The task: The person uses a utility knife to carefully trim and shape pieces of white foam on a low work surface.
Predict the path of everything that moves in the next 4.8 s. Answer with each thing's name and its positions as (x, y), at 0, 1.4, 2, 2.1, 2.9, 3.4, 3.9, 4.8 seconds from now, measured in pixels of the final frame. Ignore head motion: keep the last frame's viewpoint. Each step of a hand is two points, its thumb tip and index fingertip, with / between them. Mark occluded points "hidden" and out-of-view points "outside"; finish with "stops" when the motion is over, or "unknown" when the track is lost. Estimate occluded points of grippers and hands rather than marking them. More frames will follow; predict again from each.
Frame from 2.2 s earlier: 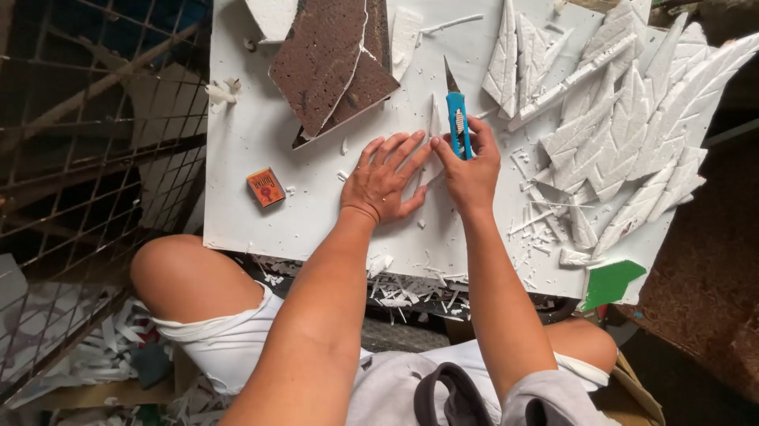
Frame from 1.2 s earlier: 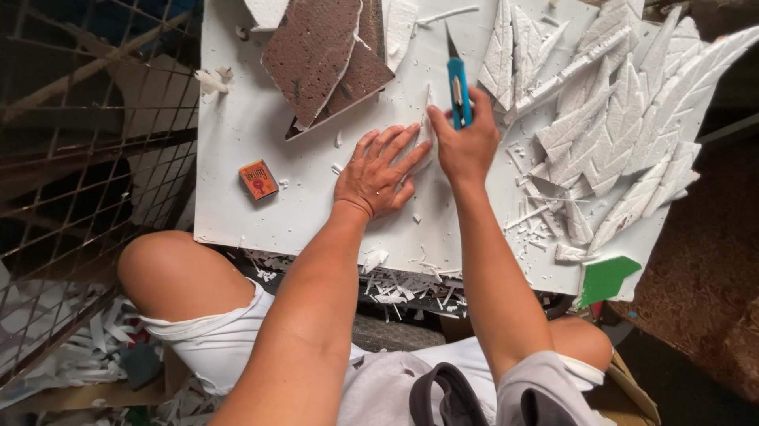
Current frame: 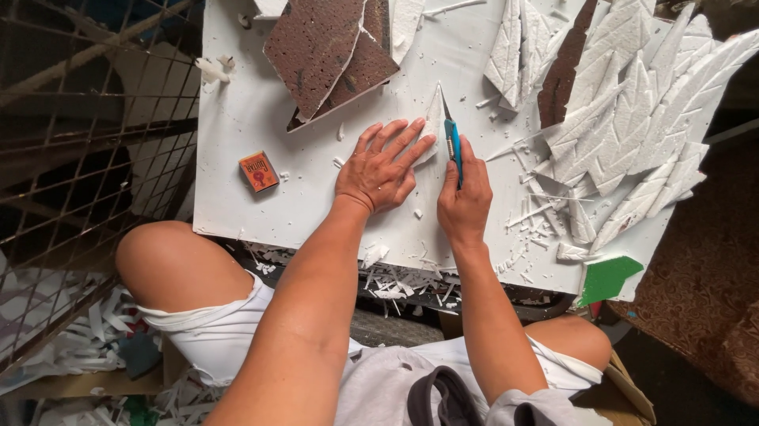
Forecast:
blue utility knife: (452, 135) (445, 124) (457, 177) (472, 192) (457, 125) (456, 124) (457, 119) (428, 156)
small leaf-shaped white foam piece: (433, 123) (430, 122) (430, 128) (431, 127) (433, 127) (420, 141) (421, 132) (420, 122)
left hand: (407, 170)/(433, 136) (410, 169)/(434, 133) (408, 169)/(433, 133) (408, 170)/(431, 131) (416, 174)/(424, 125) (417, 178)/(418, 136) (418, 169)/(413, 133) (412, 164)/(425, 123)
right hand: (454, 162)/(462, 136) (450, 152)/(456, 124) (460, 203)/(465, 178) (470, 213)/(479, 187) (432, 150)/(449, 140) (430, 151)/(448, 140) (432, 143)/(453, 130) (425, 195)/(439, 155)

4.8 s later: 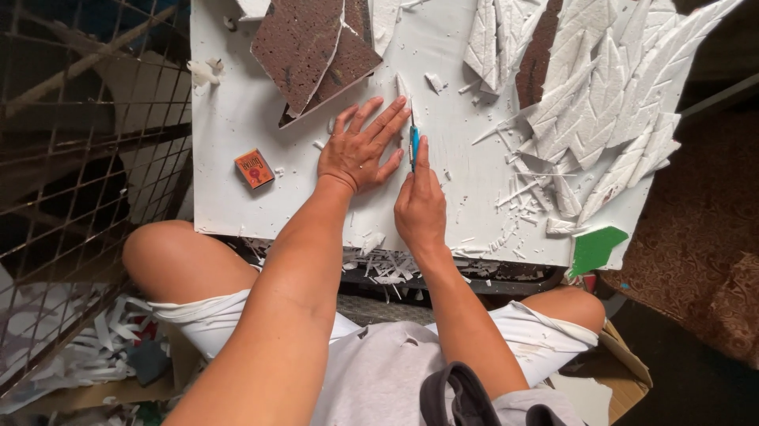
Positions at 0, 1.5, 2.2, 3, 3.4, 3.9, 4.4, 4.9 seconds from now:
blue utility knife: (414, 140) (417, 139) (416, 139) (426, 150) (418, 152) (433, 136) (421, 164) (422, 157)
right hand: (414, 177)/(424, 138) (418, 172)/(429, 142) (420, 168)/(426, 139) (422, 174)/(438, 144) (418, 174)/(427, 145) (420, 157)/(441, 127) (422, 181)/(430, 159) (424, 174)/(432, 153)

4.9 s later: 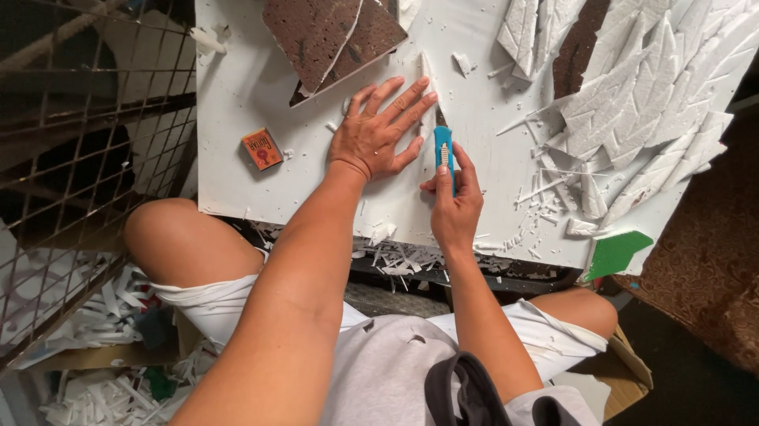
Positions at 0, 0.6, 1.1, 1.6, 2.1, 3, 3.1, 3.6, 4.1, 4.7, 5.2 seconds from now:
blue utility knife: (444, 149) (443, 149) (445, 145) (460, 144) (448, 147) (437, 147) (435, 146) (440, 174) (443, 154) stops
right hand: (444, 168)/(454, 145) (443, 167)/(452, 143) (445, 162)/(453, 139) (461, 162)/(469, 137) (441, 173)/(462, 139) (429, 181)/(448, 144) (429, 180)/(446, 142) (431, 198)/(454, 168) (435, 177)/(457, 150) stops

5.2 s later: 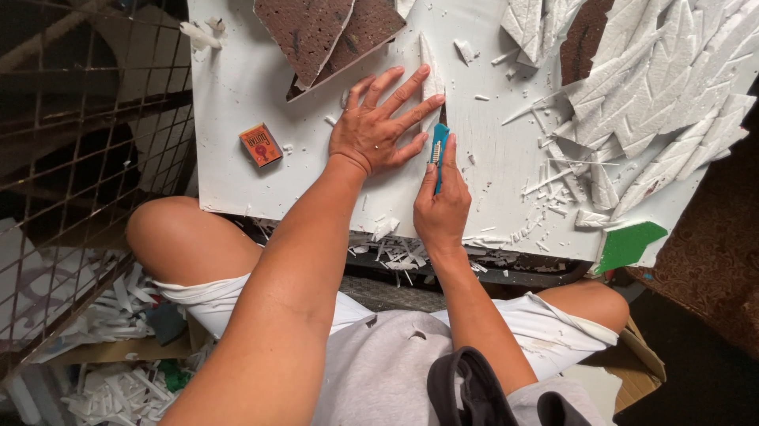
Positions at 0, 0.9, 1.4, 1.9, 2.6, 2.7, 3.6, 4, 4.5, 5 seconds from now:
blue utility knife: (440, 146) (437, 145) (486, 136) (469, 84) (471, 83) (478, 89) (457, 105) (454, 113) (441, 138) (431, 139)
small leaf-shaped white foam piece: (432, 80) (431, 81) (429, 84) (439, 86) (444, 100) (464, 93) (431, 84) (431, 86) (427, 84) (429, 79)
left hand: (426, 133)/(443, 95) (425, 135)/(442, 93) (422, 134)/(427, 75) (401, 125)/(426, 91) (407, 119)/(433, 86) (407, 119)/(434, 83) (403, 118)/(427, 74) (405, 122)/(424, 75) (402, 120)/(419, 91) (407, 116)/(420, 92)
right hand: (433, 169)/(454, 138) (432, 170)/(451, 139) (466, 155)/(483, 141) (453, 109)/(469, 89) (472, 104)/(471, 79) (468, 112)/(482, 87) (444, 127)/(453, 112) (452, 139)/(463, 112) (437, 163)/(454, 128) (430, 166)/(440, 133)

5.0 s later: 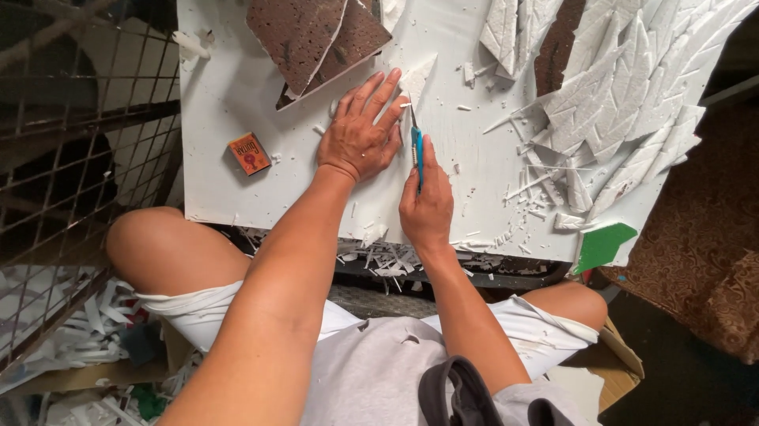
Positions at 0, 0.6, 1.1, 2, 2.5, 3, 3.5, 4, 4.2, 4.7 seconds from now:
blue utility knife: (417, 147) (418, 144) (423, 145) (422, 141) (422, 138) (422, 140) (432, 138) (426, 137) stops
right hand: (417, 172)/(426, 140) (418, 169)/(429, 136) (421, 170)/(432, 139) (425, 168)/(432, 135) (422, 167)/(432, 135) (422, 169)/(431, 137) (432, 163)/(444, 131) (429, 164)/(439, 132) stops

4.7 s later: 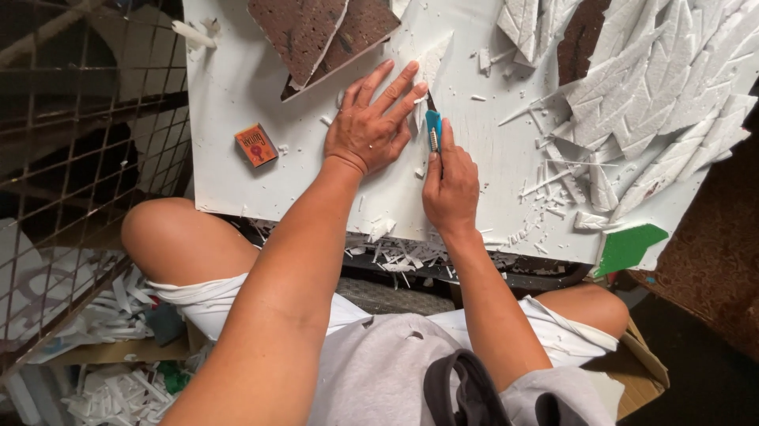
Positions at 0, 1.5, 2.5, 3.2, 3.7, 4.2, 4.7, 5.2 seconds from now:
blue utility knife: (433, 128) (450, 91) (445, 91) (446, 122) (441, 110) (442, 107) (465, 113) (447, 112)
left hand: (403, 115)/(426, 85) (401, 119)/(427, 81) (402, 119)/(428, 80) (411, 132)/(425, 75) stops
right hand: (435, 156)/(446, 122) (450, 122)/(463, 86) (445, 123)/(456, 86) (440, 148)/(462, 114) (439, 139)/(455, 103) (439, 137)/(455, 99) (461, 142)/(480, 105) (443, 139)/(460, 105)

